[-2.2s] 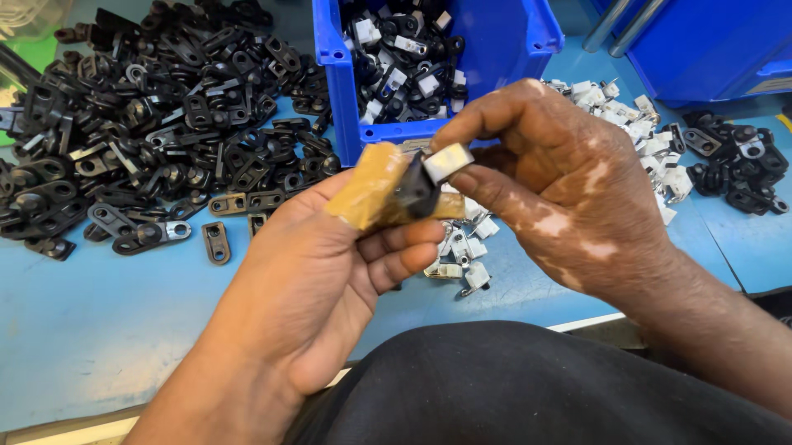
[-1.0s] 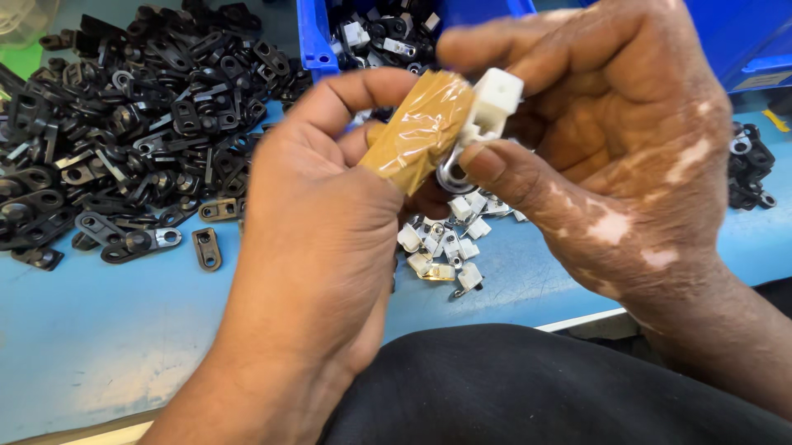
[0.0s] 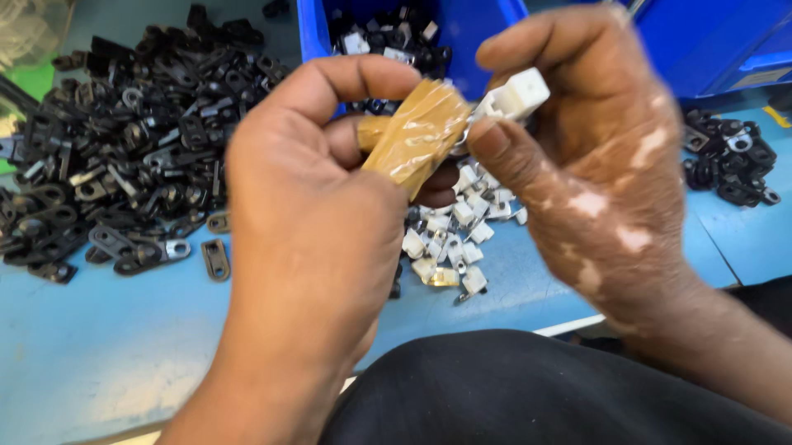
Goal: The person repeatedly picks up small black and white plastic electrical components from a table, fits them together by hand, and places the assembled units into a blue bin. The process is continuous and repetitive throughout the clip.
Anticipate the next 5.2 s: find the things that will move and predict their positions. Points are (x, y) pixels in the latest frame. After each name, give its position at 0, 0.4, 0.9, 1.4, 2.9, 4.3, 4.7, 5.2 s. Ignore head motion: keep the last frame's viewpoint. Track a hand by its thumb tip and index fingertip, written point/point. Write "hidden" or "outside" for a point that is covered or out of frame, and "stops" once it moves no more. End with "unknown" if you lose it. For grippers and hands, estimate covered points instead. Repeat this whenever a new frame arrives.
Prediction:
black oval plastic cover: (444, 151) (451, 129) (451, 140) (451, 150) hidden hidden hidden hidden
white block with metal tab: (512, 100) (514, 128) (471, 167) (465, 167) hidden hidden hidden hidden
black oval plastic cover: hidden hidden hidden hidden (404, 241) (417, 222) (421, 176) (434, 133)
white block with metal tab: hidden hidden hidden hidden (427, 190) (438, 159) (446, 136) (498, 94)
left hand: (428, 145)/(404, 104) (438, 110)/(418, 73) (448, 117)/(432, 70) (409, 178)/(403, 120) (374, 236)/(377, 206) (394, 199)/(393, 158) (409, 143)/(401, 121) (418, 81)/(401, 44)
right hand: (464, 111)/(500, 60) (445, 101)/(465, 81) (448, 213)/(485, 145) (450, 226)/(497, 160) (439, 200)/(433, 188) (428, 197)/(456, 134) (426, 162)/(466, 124) (464, 110)/(482, 109)

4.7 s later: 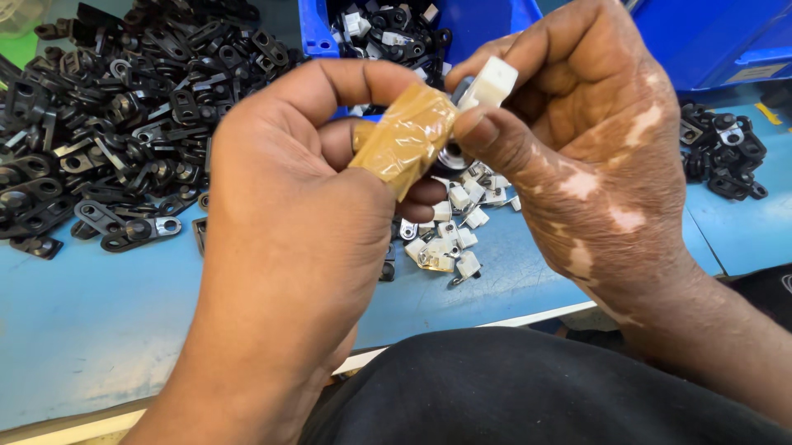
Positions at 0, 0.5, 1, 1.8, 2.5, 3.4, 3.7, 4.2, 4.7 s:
black oval plastic cover: (453, 136) (476, 84) (474, 82) (462, 65) (464, 110) hidden hidden hidden hidden
white block with metal tab: (488, 89) (554, 43) (516, 61) (465, 102) (468, 149) hidden hidden hidden hidden
black oval plastic cover: hidden hidden hidden hidden hidden hidden (334, 219) (353, 212) (394, 150)
white block with metal tab: hidden hidden hidden hidden hidden hidden hidden (408, 173) (431, 148)
left hand: (443, 96)/(434, 73) (474, 11)/outside outside (411, 134)/(403, 75) (434, 171)/(441, 154) (372, 219)/(356, 200) (324, 210)/(334, 181) (331, 209)/(347, 184) (371, 173)/(400, 163)
right hand: (465, 117)/(508, 79) (516, 57)/(529, 63) (501, 77)/(533, 15) (424, 149)/(505, 82) (450, 199)/(489, 121) (415, 198)/(409, 162) (390, 203)/(384, 152) (411, 190)/(424, 173) (439, 169)/(435, 133)

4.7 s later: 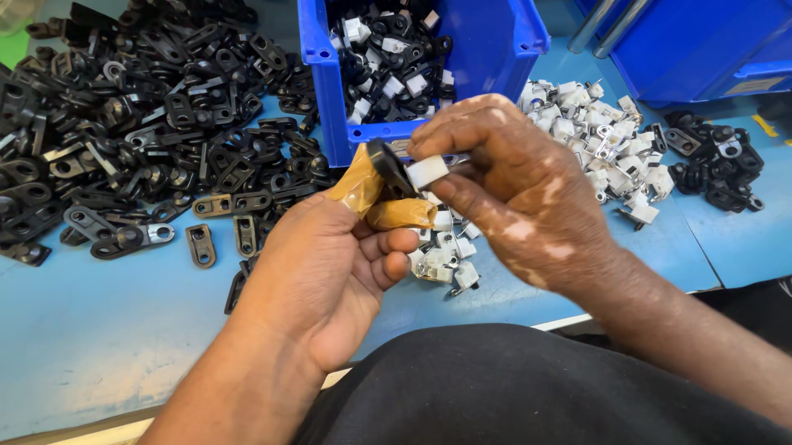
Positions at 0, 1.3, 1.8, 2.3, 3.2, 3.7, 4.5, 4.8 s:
black oval plastic cover: (390, 169) (449, 157) (473, 102) (462, 83) (447, 163) (432, 267) (398, 301) hidden
white block with metal tab: (428, 172) (485, 101) (536, 83) (491, 129) (469, 169) (423, 238) (387, 291) hidden
left hand: (368, 192)/(396, 182) (424, 129)/(428, 90) (409, 103)/(409, 56) (451, 79)/(451, 11) (407, 201)/(407, 165) (359, 208)/(365, 199) (345, 214)/(328, 202) (307, 195)/(298, 186)
right hand: (435, 192)/(432, 157) (464, 117)/(499, 74) (493, 111)/(507, 92) (484, 178)/(521, 109) (460, 206)/(483, 154) (442, 239)/(443, 209) (409, 299)/(405, 276) (411, 226)/(414, 211)

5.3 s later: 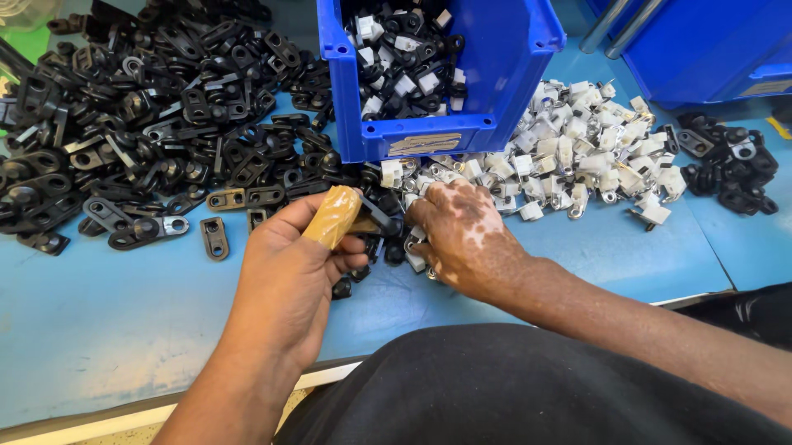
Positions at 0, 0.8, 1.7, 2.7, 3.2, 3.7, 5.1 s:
black oval plastic cover: (379, 216) (404, 223) (449, 183) (485, 105) (541, 102) (568, 126) (657, 102)
white block with metal tab: hidden hidden (513, 146) (520, 97) (590, 67) (655, 74) (647, 160)
left hand: (344, 212)/(358, 200) (373, 232)/(396, 194) (421, 169)/(445, 169) (466, 145)/(458, 76) (561, 30)/outside (504, 123)/(483, 70) (610, 102)/(598, 39)
right hand: (418, 254)/(419, 223) (431, 237)/(431, 216) (499, 159)/(504, 128) (532, 142)/(528, 82) (594, 115)/(629, 60) (605, 111)/(615, 73) (581, 218)/(692, 122)

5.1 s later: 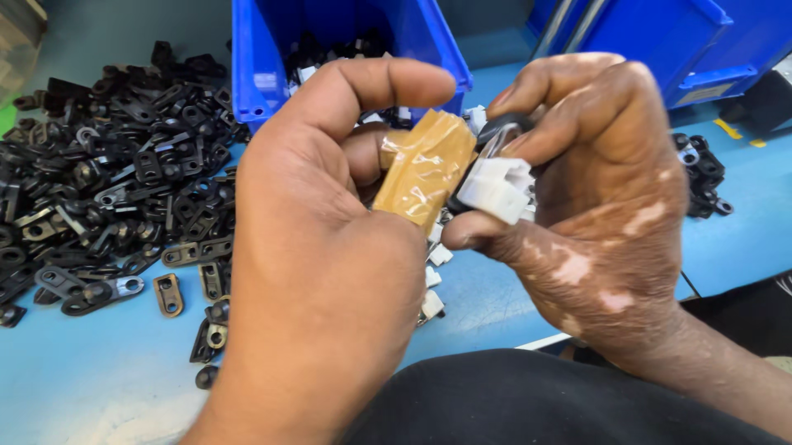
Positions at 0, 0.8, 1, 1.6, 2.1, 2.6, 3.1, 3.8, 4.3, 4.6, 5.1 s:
black oval plastic cover: hidden hidden hidden hidden (390, 258) (366, 252) (368, 244) (400, 181) (447, 183) (436, 160) (477, 171)
white block with metal tab: hidden hidden hidden (462, 214) (424, 227) (486, 128) (525, 85) (428, 158) (440, 136) (448, 118) (524, 105)
left hand: (462, 140)/(451, 85) (374, 248)/(367, 230) (356, 262)/(372, 240) (352, 267)/(362, 237) (376, 276)/(379, 229) (346, 272)/(352, 231) (349, 270)/(354, 211) (363, 189)/(401, 183) (415, 182)/(410, 137) (408, 159)/(408, 85) (470, 91)/(467, 83)
right hand: (448, 246)/(531, 150) (477, 159)/(489, 123) (455, 234)/(463, 210) (455, 226)/(464, 216) (425, 229)/(425, 220) (516, 132)/(478, 121) (527, 84)/(522, 74) (445, 179)/(437, 142) (442, 144)/(425, 132) (463, 148)/(459, 95) (506, 143)/(535, 72)

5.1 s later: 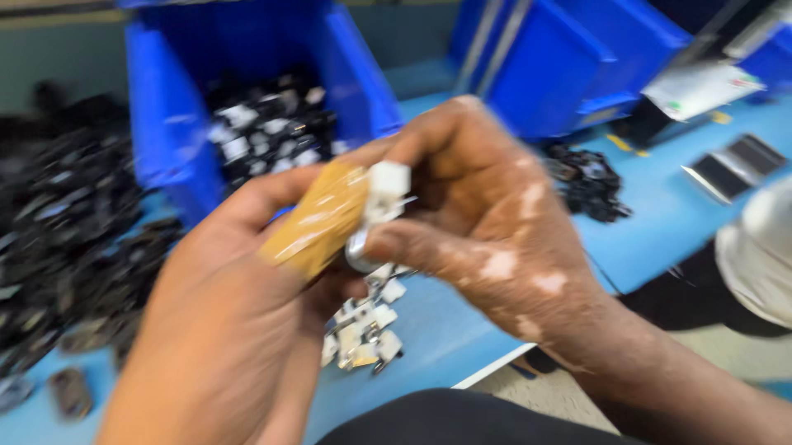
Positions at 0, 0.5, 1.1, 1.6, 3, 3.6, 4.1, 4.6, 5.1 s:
black oval plastic cover: (360, 251) (380, 252) (332, 245) (345, 245) (299, 214) (252, 231) (216, 244) (282, 208) (343, 250)
white block with metal tab: (387, 193) (405, 200) (355, 232) (365, 204) (371, 185) (319, 195) (251, 250) (286, 243) (362, 244)
left hand: (344, 176)/(350, 160) (331, 228)/(341, 212) (305, 259)/(288, 204) (315, 261)/(308, 218) (255, 223)/(210, 183) (252, 187)/(212, 154) (207, 225)/(189, 168) (258, 231)/(233, 164) (289, 323)/(291, 291)
right hand: (373, 232)/(396, 160) (408, 240)/(412, 179) (332, 269)/(356, 200) (366, 252)/(381, 192) (318, 225)/(322, 183) (270, 214)/(288, 189) (241, 289)/(262, 231) (270, 295)/(311, 215) (362, 269)/(358, 221)

